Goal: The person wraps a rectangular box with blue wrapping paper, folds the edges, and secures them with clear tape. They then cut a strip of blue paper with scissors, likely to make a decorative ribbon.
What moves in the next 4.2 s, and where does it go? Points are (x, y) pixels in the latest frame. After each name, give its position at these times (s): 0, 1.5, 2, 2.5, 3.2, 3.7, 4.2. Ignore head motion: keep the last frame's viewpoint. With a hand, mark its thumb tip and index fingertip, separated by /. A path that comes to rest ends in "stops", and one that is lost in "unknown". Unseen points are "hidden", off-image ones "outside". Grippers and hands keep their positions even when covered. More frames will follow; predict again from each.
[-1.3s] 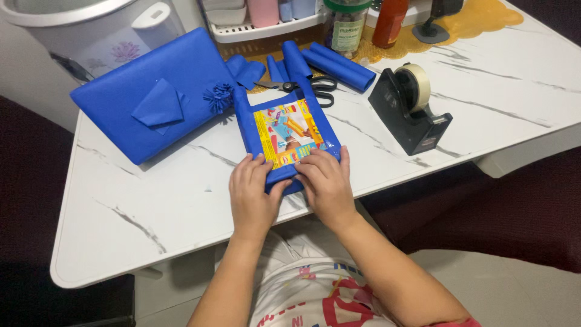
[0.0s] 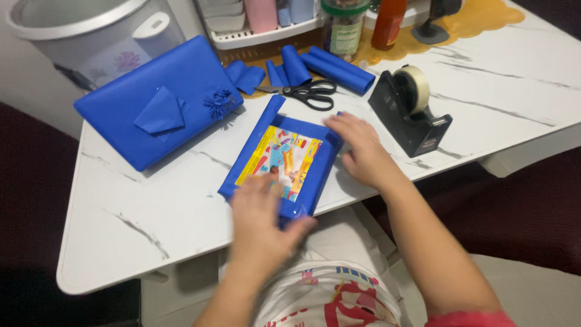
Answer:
colorful box partly wrapped in blue paper: (283, 164) (294, 152) stops
left hand: (309, 224)/(278, 185) (306, 197)/(309, 160) (309, 184)/(300, 177) (309, 177)/(302, 166) (329, 225)/(327, 205) (316, 216)/(316, 201) (309, 210)/(316, 198)
right hand: (349, 154)/(329, 127) (332, 193)/(333, 150) (324, 196)/(333, 148) (316, 193)/(336, 142) (316, 191)/(336, 141) (319, 179)/(333, 145) (321, 165)/(327, 155)

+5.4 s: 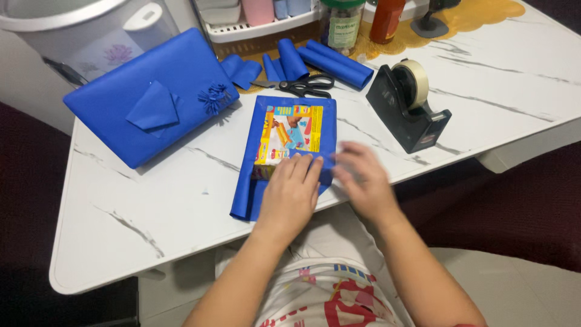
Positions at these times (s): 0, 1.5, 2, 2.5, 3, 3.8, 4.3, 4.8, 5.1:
piece of clear tape: hidden (438, 119) (443, 132) (354, 154) (333, 138) (321, 137) (320, 138) hidden hidden
left hand: (317, 185)/(320, 158) (329, 194)/(323, 161) (329, 193)/(322, 159) (330, 194)/(317, 160) (329, 194)/(316, 160) (330, 193)/(316, 160) (330, 193)/(316, 159) (330, 194)/(314, 159) (328, 197)/(311, 160)
right hand: (337, 171)/(338, 156) (446, 117)/(438, 123) (452, 127)/(451, 129) (358, 161)/(355, 150) (330, 152)/(337, 126) (324, 151)/(329, 127) (320, 155)/(332, 127) (322, 151)/(341, 110) (347, 126)/(365, 95)

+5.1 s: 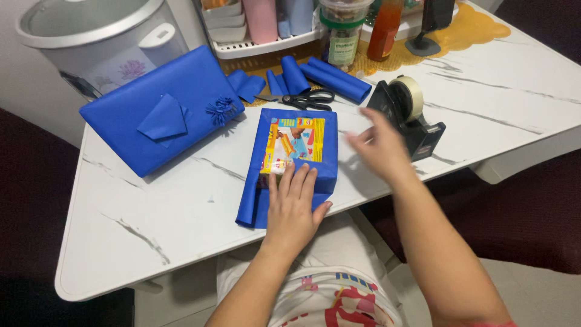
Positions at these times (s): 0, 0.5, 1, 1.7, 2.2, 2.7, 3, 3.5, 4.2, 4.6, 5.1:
piece of clear tape: hidden hidden hidden (433, 132) (396, 149) (299, 141) (299, 142) (301, 146) (305, 152) stops
right hand: (346, 138)/(363, 109) (439, 113)/(432, 124) (435, 116)/(431, 120) (434, 136)/(432, 140) (402, 154)/(401, 147) (305, 158)/(296, 126) (303, 156)/(298, 127) (301, 159)/(311, 132) (309, 157)/(326, 155) (309, 158)/(320, 150) (310, 157)/(312, 145)

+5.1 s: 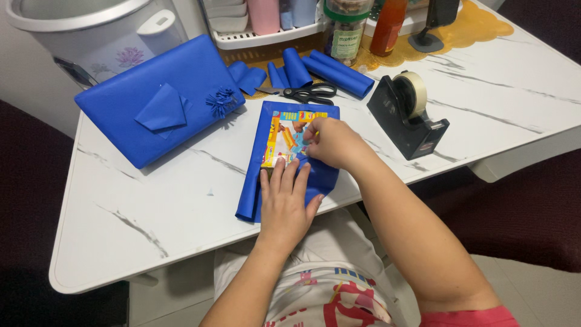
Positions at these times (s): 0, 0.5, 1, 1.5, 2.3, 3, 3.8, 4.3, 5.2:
colorful box partly wrapped in blue paper: (294, 149) (293, 148) (294, 149) (294, 149) (294, 154) (285, 146) (285, 146) (286, 142) (284, 137)
left hand: (322, 197)/(306, 165) (320, 197)/(305, 164) (320, 188)/(301, 158) (317, 187)/(298, 155) (316, 202)/(303, 169) (256, 191)/(262, 164) (272, 178)/(271, 172) (281, 177)/(274, 169) (277, 173)/(274, 164)
right hand: (310, 152)/(312, 140) (310, 150)/(308, 135) (311, 151)/(310, 140) (306, 153)/(308, 149) (304, 144)/(311, 132) (327, 151)/(318, 131) (332, 155)/(334, 135) (293, 212)/(292, 195) (305, 191)/(295, 191)

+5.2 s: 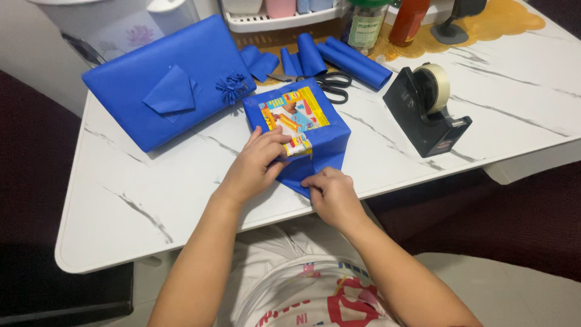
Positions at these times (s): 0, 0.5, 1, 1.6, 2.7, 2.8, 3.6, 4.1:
left hand: (286, 164)/(284, 155) (293, 175)/(286, 127) (293, 175)/(292, 128) (295, 171)/(280, 124) (277, 154)/(268, 158) (276, 151)/(269, 151) (259, 146)/(265, 138) (285, 161)/(281, 150)
right hand: (314, 185)/(305, 184) (316, 185)/(304, 174) (328, 180)/(316, 170) (321, 189)/(317, 174) (311, 189)/(313, 172) (311, 190)/(313, 173) (292, 154)/(290, 148) (356, 113)/(349, 109)

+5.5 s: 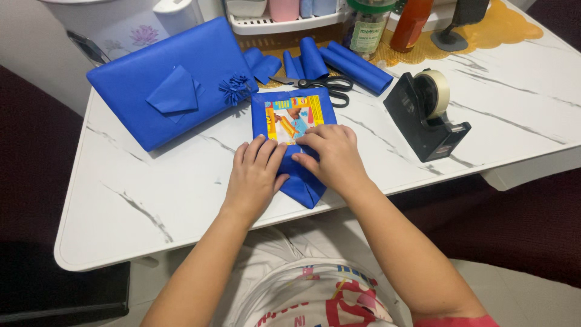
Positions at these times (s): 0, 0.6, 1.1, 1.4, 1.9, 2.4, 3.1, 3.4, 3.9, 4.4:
left hand: (287, 178)/(284, 144) (290, 183)/(275, 140) (281, 155)/(272, 147) (282, 154)/(273, 145) (283, 151)/(278, 146) (287, 162)/(282, 152) (287, 166)/(281, 152) (285, 164)/(281, 150) (280, 164)/(279, 152) (279, 163)/(280, 152)
right hand: (296, 160)/(300, 142) (295, 160)/(301, 142) (294, 159)/(300, 143) (291, 154)/(298, 142) (292, 148)/(302, 146) (315, 107)/(308, 92) (310, 80)/(310, 62) (472, 103)/(488, 85) (453, 119)/(448, 128) (460, 135)/(453, 136)

